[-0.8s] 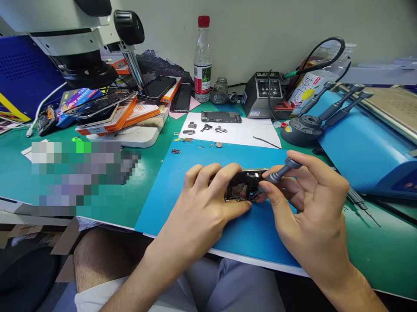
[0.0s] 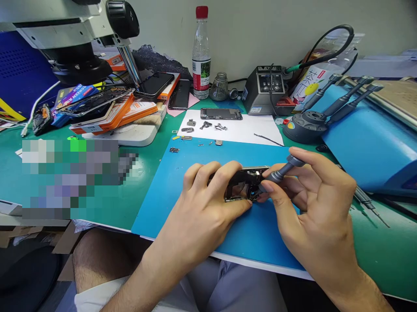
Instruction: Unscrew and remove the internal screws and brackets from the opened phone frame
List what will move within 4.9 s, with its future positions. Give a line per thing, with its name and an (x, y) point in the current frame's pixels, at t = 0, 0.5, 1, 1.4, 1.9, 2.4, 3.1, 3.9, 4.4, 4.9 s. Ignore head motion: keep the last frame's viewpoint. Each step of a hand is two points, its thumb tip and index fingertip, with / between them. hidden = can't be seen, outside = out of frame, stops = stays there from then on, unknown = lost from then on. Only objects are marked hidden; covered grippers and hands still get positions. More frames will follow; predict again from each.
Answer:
gray precision screwdriver: (278, 176) (277, 176) (277, 175) (277, 175) (296, 174) (279, 178) (282, 178) (293, 173) (277, 174) (268, 177)
left hand: (243, 203)/(252, 203) (240, 202)/(252, 204) (241, 202)/(253, 204) (242, 203)/(253, 203) (249, 208)/(252, 203) (251, 207)/(249, 206) (250, 205)/(249, 207) (247, 206)/(252, 204) stops
right hand: (262, 188)/(292, 148) (261, 185)/(289, 146) (261, 186)/(289, 147) (261, 186)/(290, 147) (276, 178)/(315, 143) (269, 184)/(299, 149) (271, 181)/(299, 149) (269, 182)/(313, 144) (262, 186)/(290, 147) (265, 186)/(288, 149)

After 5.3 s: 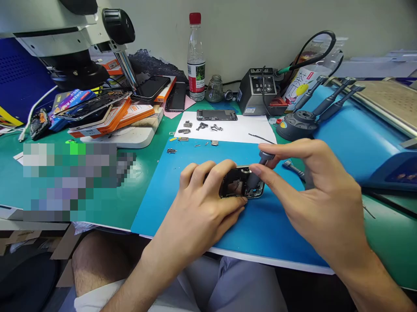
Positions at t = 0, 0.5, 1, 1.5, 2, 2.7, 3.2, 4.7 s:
opened phone frame: (234, 183) (233, 182) (234, 183) (231, 180) (227, 186) stops
gray precision screwdriver: (256, 174) (251, 170) (252, 172) (299, 163) (273, 139) (241, 150) (259, 167) (256, 172)
left hand: (241, 203)/(246, 201) (241, 204)/(248, 201) (242, 204)/(247, 202) (237, 200)/(248, 199) (231, 213)/(252, 204) (181, 174)/(186, 171) (225, 182)/(224, 169) (225, 191)/(228, 186)
right hand: (258, 164)/(259, 146) (253, 161)/(253, 146) (252, 162)/(253, 145) (293, 147)/(305, 129) (252, 142)/(279, 110) (237, 137)/(243, 127) (255, 164)/(267, 139) (254, 165)/(261, 142)

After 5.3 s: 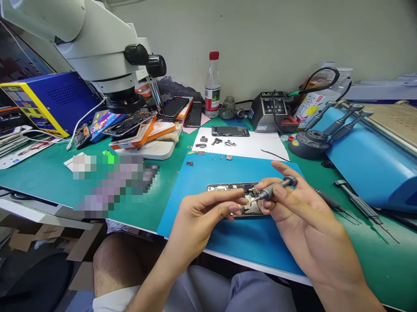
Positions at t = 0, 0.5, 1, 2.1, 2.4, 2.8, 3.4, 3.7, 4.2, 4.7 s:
opened phone frame: (238, 198) (246, 200) (251, 203) stops
gray precision screwdriver: (272, 189) (319, 188) (292, 192) (285, 193) (285, 193) (279, 192) (285, 194) (289, 195) (284, 195) (292, 197)
left hand: (241, 204)/(246, 193) (243, 210)/(249, 209) (239, 211)/(253, 219) stops
right hand: (275, 181)/(274, 162) (289, 191)/(329, 163) (274, 201)/(299, 167) (282, 197)/(299, 169) (282, 192)/(298, 168) (280, 191)/(293, 170) (281, 189)/(293, 171) (278, 199)/(302, 174) (283, 202)/(301, 173) (286, 196)/(308, 175)

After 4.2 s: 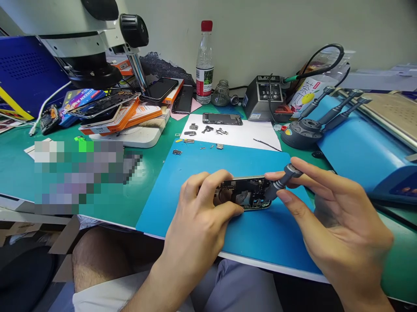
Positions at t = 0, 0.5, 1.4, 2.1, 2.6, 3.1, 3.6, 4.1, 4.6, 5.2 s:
opened phone frame: (240, 194) (241, 194) (242, 194) (240, 194) (236, 191) (236, 189) (227, 192) stops
gray precision screwdriver: (278, 185) (286, 187) (280, 185) (278, 183) (317, 189) (329, 159) (197, 167) (249, 164) (264, 185) (268, 188)
left hand: (228, 203)/(242, 209) (228, 203)/(242, 209) (229, 203)/(242, 209) (229, 203)/(242, 208) (232, 203)/(241, 209) (224, 210)/(243, 205) (187, 214)/(205, 207) (194, 192)/(199, 174) (235, 195)/(236, 185) (231, 193)/(236, 191)
right hand: (276, 193)/(300, 160) (280, 186)/(307, 162) (279, 181)/(295, 162) (280, 176)/(291, 159) (313, 170)/(339, 155) (288, 163)/(327, 129) (190, 164)/(198, 167) (248, 156)/(258, 139) (266, 179)/(272, 157) (267, 183)/(274, 161)

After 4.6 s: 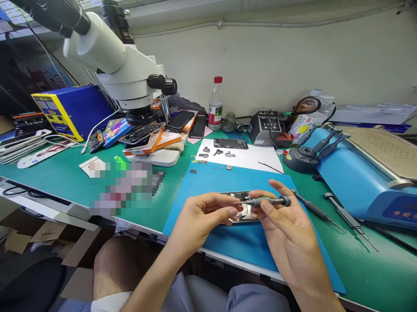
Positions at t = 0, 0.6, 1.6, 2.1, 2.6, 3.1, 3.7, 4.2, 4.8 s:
gray precision screwdriver: (264, 202) (267, 205) (267, 205) (265, 206) (263, 206) (262, 205) (262, 206) (283, 200) (296, 199)
left hand: (242, 208)/(242, 200) (238, 206)/(242, 205) (238, 207)/(243, 206) (240, 211)/(244, 208) (240, 213)/(244, 209) (239, 213)/(243, 209) (238, 215)/(244, 210) (231, 211)/(236, 198) (227, 217)/(242, 219)
right hand: (263, 197)/(270, 180) (265, 200)/(271, 184) (264, 200)/(271, 186) (262, 198)/(269, 185) (263, 197)/(265, 185) (260, 199)/(264, 185) (262, 198)/(265, 186) (281, 189)/(290, 180) (278, 200)/(303, 183)

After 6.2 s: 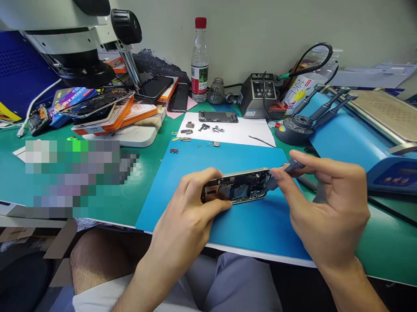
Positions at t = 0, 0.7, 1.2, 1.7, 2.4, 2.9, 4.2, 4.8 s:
gray precision screwdriver: (280, 175) (278, 174) (275, 169) (278, 168) (296, 168) (280, 174) hidden hidden
left hand: (213, 200)/(232, 203) (216, 200)/(232, 202) (215, 199)/(231, 201) (217, 200)/(230, 201) (219, 199)/(228, 200) (220, 201)/(222, 181) (229, 184)/(232, 178) (228, 183)/(232, 178)
right hand: (272, 175)/(293, 148) (270, 169)/(281, 147) (275, 163)/(285, 145) (271, 163)/(286, 143) (295, 165)/(293, 145) (278, 176)/(269, 161) (260, 184)/(249, 177) (255, 185)/(244, 177)

